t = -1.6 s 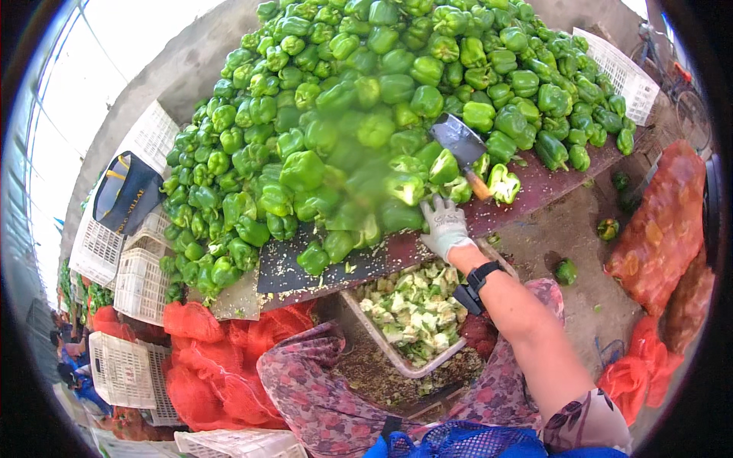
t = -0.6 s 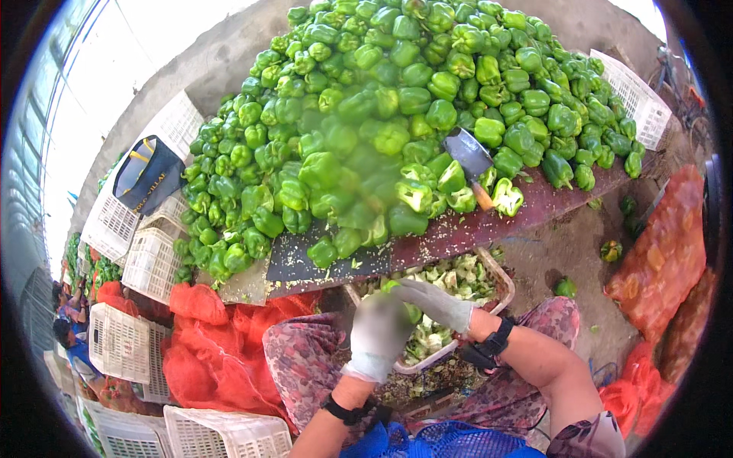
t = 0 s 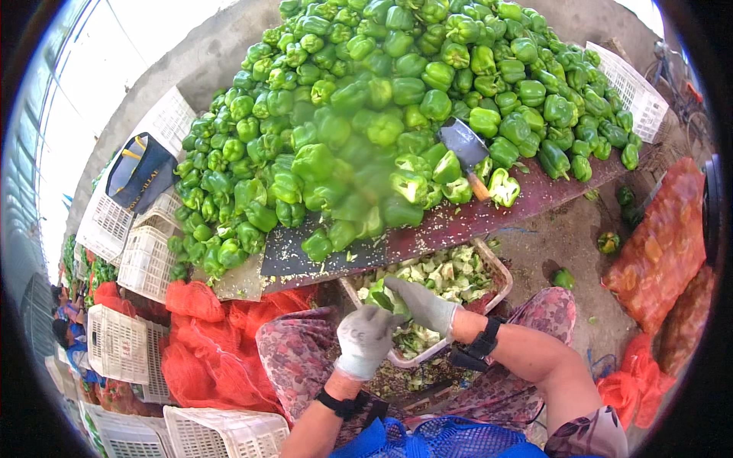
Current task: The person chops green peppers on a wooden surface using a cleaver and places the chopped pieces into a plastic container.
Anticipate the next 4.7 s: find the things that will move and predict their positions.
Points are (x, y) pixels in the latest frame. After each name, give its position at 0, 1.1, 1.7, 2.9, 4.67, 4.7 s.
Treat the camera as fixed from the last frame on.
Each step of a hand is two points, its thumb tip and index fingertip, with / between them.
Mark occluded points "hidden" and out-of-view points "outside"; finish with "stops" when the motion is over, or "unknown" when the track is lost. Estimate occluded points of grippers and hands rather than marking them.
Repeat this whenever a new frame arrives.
small green pepper half: (384, 298) (373, 304) (339, 296) hidden hidden hidden
large green pepper half: (401, 211) (401, 211) (401, 211) (390, 250) (360, 330) (360, 331)
left hand: (396, 327)/(392, 322) (375, 320)/(368, 303) (344, 316)/(320, 292) (348, 305)/(327, 282) (356, 312)/(362, 301) (354, 309)/(360, 299)
right hand: (389, 299)/(380, 284) (379, 310)/(391, 295) (405, 287)/(397, 267) (408, 262)/(399, 252) (364, 346)/(369, 323) (363, 346)/(368, 323)

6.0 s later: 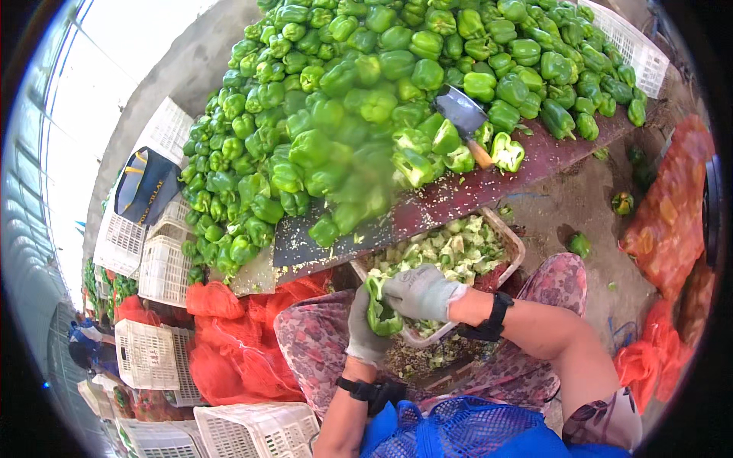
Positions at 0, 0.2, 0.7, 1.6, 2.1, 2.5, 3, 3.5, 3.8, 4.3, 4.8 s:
large green pepper half: (381, 309) (379, 308) (388, 327) (242, 361) hidden hidden hidden hidden hidden hidden hidden
green pepper half: (365, 201) (365, 201) (365, 201) (365, 201) (375, 206) (374, 266) (376, 279) (360, 297) (361, 299) (366, 293) (383, 296)
left hand: (363, 289)/(381, 277) (358, 288)/(380, 280) (372, 300)/(392, 293) (253, 360)/(222, 346) (248, 367)/(221, 356) (398, 287)/(355, 260) (373, 288)/(384, 262) (355, 286)/(364, 272) (360, 287)/(370, 272) (358, 283)/(371, 274) (367, 285)/(375, 273)
right hand: (387, 304)/(394, 295) (385, 309)/(382, 294) (389, 320)/(389, 313) (388, 249)/(380, 231) (399, 228)/(396, 223) (391, 261)/(388, 256) (395, 276)/(390, 262) (374, 308)/(371, 290) (373, 309)/(370, 292) (382, 297)/(379, 281) (388, 284)/(395, 274)

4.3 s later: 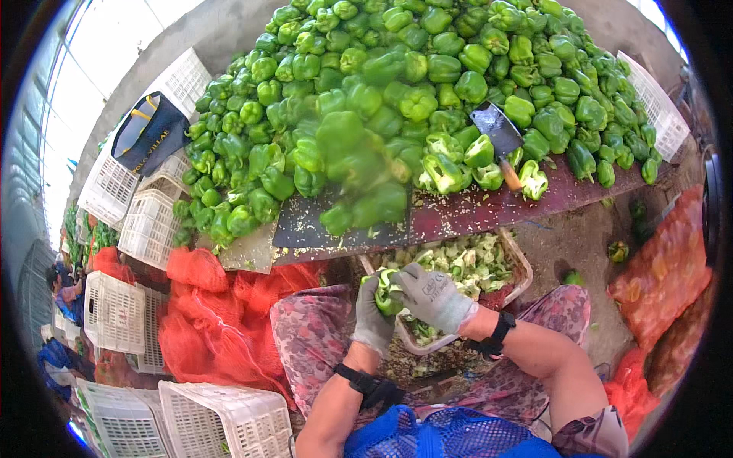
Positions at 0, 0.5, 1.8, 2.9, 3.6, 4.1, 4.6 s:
green pepper half: (387, 292) (402, 296) (294, 308) hidden hidden hidden hidden
large split green pepper: (387, 203) (387, 203) (387, 203) (418, 262) (431, 271) (435, 282) (443, 289)
left hand: (370, 279)/(383, 272) (380, 282)/(388, 271) (303, 314)/(282, 285) (400, 292)/(390, 262) (438, 310)/(413, 276) (440, 312)/(430, 287) (451, 313)/(437, 298)
right hand: (397, 298)/(398, 281) (407, 286)/(413, 276) (420, 268)/(418, 254) (430, 267)/(417, 254) (435, 283)/(414, 257) (431, 271)/(414, 265) (435, 288)/(422, 273)

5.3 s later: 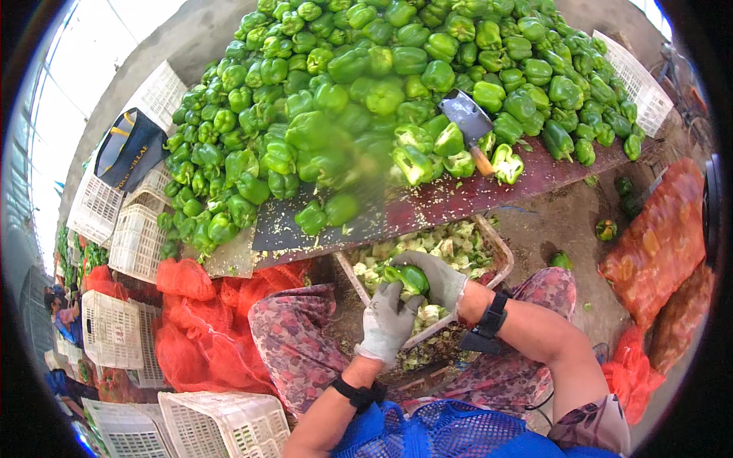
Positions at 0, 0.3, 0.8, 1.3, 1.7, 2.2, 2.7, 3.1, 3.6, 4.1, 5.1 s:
large split green pepper: (407, 281) (415, 273) (416, 276) (410, 281) (406, 289) (408, 267) (404, 258) (403, 255) (378, 270) (374, 277) (374, 261)
left hand: (421, 301)/(407, 286) (414, 289)/(404, 277) (425, 296)/(409, 282) (418, 308)/(417, 298) (411, 311)/(409, 303) (411, 288)/(403, 281) (375, 254)/(379, 253) (371, 258)/(384, 250) (351, 262)/(368, 249) (350, 266)/(373, 254) (382, 271)/(376, 235)
right hand: (404, 286)/(395, 263) (424, 282)/(413, 251) (411, 281)/(405, 247) (403, 280)/(396, 278) (402, 290)/(388, 284) (407, 256)/(406, 249) (407, 245)/(417, 238) (412, 260)/(410, 236) (392, 269)/(398, 246) (399, 261)/(402, 259) (403, 236)/(385, 222)

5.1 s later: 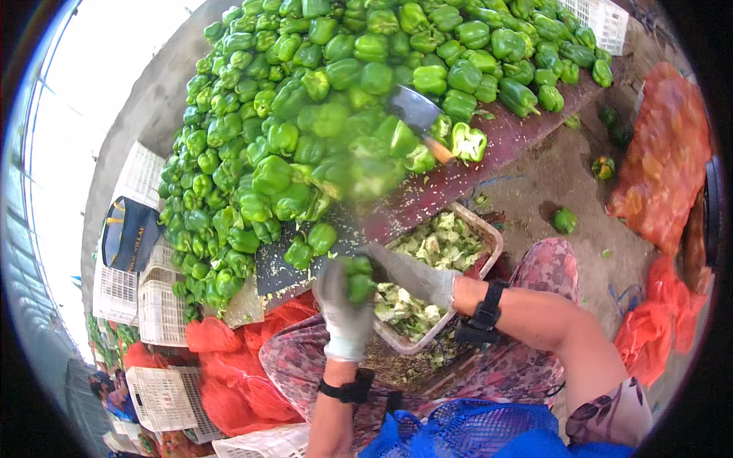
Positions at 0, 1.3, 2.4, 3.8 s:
large split green pepper: (356, 281) (358, 308) (356, 290) (342, 315)
left hand: (362, 289)/(342, 260) (340, 299)/(356, 281) (339, 301)/(344, 279) (312, 324)/(335, 294)
right hand: (369, 253)/(354, 242) (369, 302)/(351, 290) (360, 316)/(367, 309) (355, 311)/(342, 281)

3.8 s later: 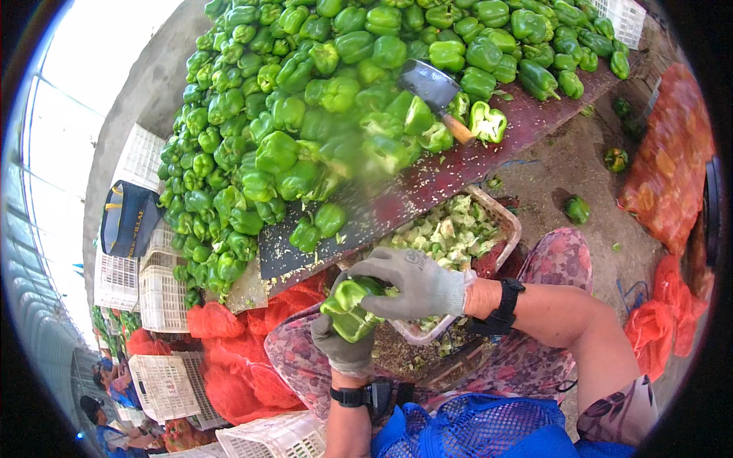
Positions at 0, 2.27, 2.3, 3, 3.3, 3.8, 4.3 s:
cleaver with wooden handle: (434, 93) (315, 300) (317, 301) (319, 297) (317, 299) (316, 298) (314, 291)
large split green pepper: (353, 307) (350, 282) (351, 282) (350, 281) (345, 281) (346, 279) (361, 281)
left hand: (320, 316)/(344, 282) (340, 304)/(347, 286) (338, 305)/(345, 287) (340, 299)/(344, 290) (338, 301)/(334, 287) (323, 298)/(337, 283) (351, 302)/(336, 288)
right hand: (369, 305)/(354, 271) (382, 346)/(366, 305) (383, 347)/(366, 307) (382, 344)/(366, 303) (379, 346)/(363, 305) (379, 342)/(359, 303) (379, 334)/(361, 293)

